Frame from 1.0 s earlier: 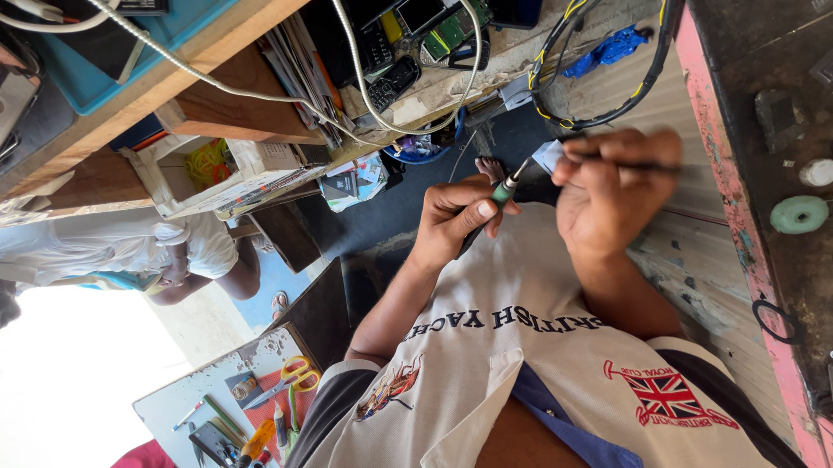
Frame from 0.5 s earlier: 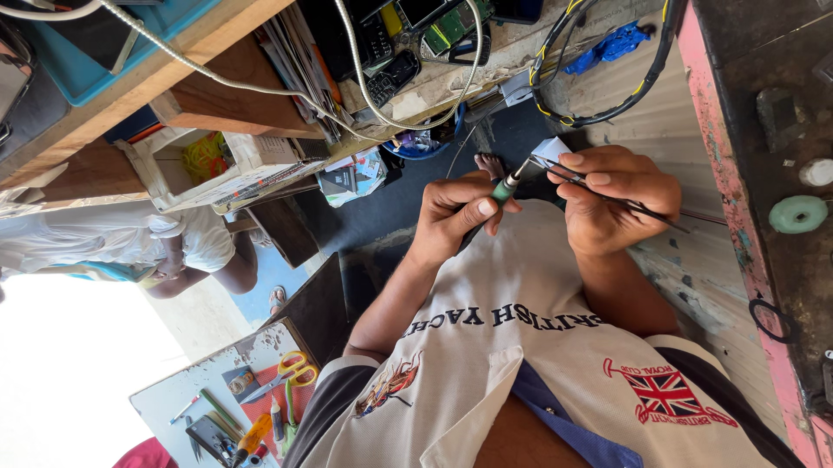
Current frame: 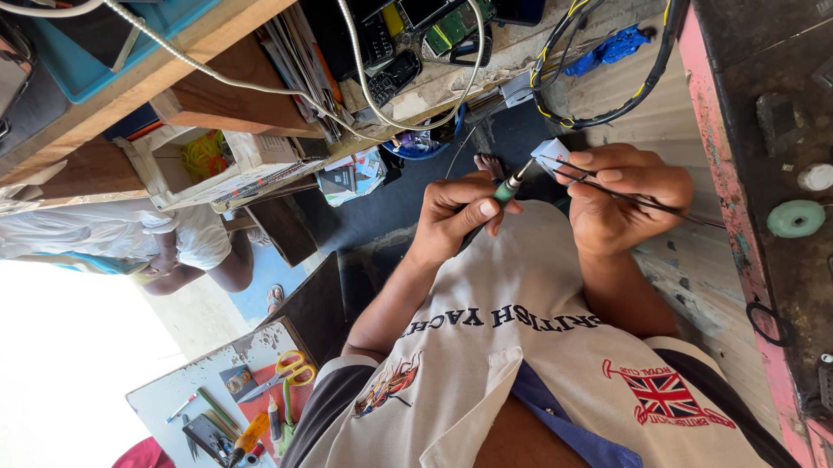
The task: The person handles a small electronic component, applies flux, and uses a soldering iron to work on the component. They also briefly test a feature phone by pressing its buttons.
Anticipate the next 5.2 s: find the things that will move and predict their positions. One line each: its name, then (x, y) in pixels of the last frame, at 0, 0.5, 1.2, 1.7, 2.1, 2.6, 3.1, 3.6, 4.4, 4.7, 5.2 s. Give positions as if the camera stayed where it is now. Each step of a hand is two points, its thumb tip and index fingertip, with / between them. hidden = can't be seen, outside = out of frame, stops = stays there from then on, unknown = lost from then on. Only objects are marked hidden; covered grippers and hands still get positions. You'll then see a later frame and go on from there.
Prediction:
black tweezers: (612, 190) (611, 188) (605, 188) (608, 184) (608, 180) (606, 151) (648, 132) (587, 198) (602, 144) (593, 198) (596, 188)
left hand: (493, 204)/(512, 207) (494, 205)/(511, 205) (494, 207)/(511, 208) (494, 208)/(511, 211) (493, 207)/(511, 208) (497, 203)/(513, 204) (492, 201)/(509, 202) (509, 202)/(478, 192) (521, 205)/(485, 192) (514, 197)/(479, 188) (515, 198)/(482, 190)
right hand: (584, 182)/(622, 173) (579, 178)/(615, 170) (569, 183)/(611, 170) (578, 169)/(616, 169) (575, 178)/(614, 162) (592, 153)/(605, 142) (635, 131)/(643, 127) (563, 199)/(602, 187) (591, 153)/(600, 139) (546, 179)/(579, 170) (557, 169)/(582, 166)

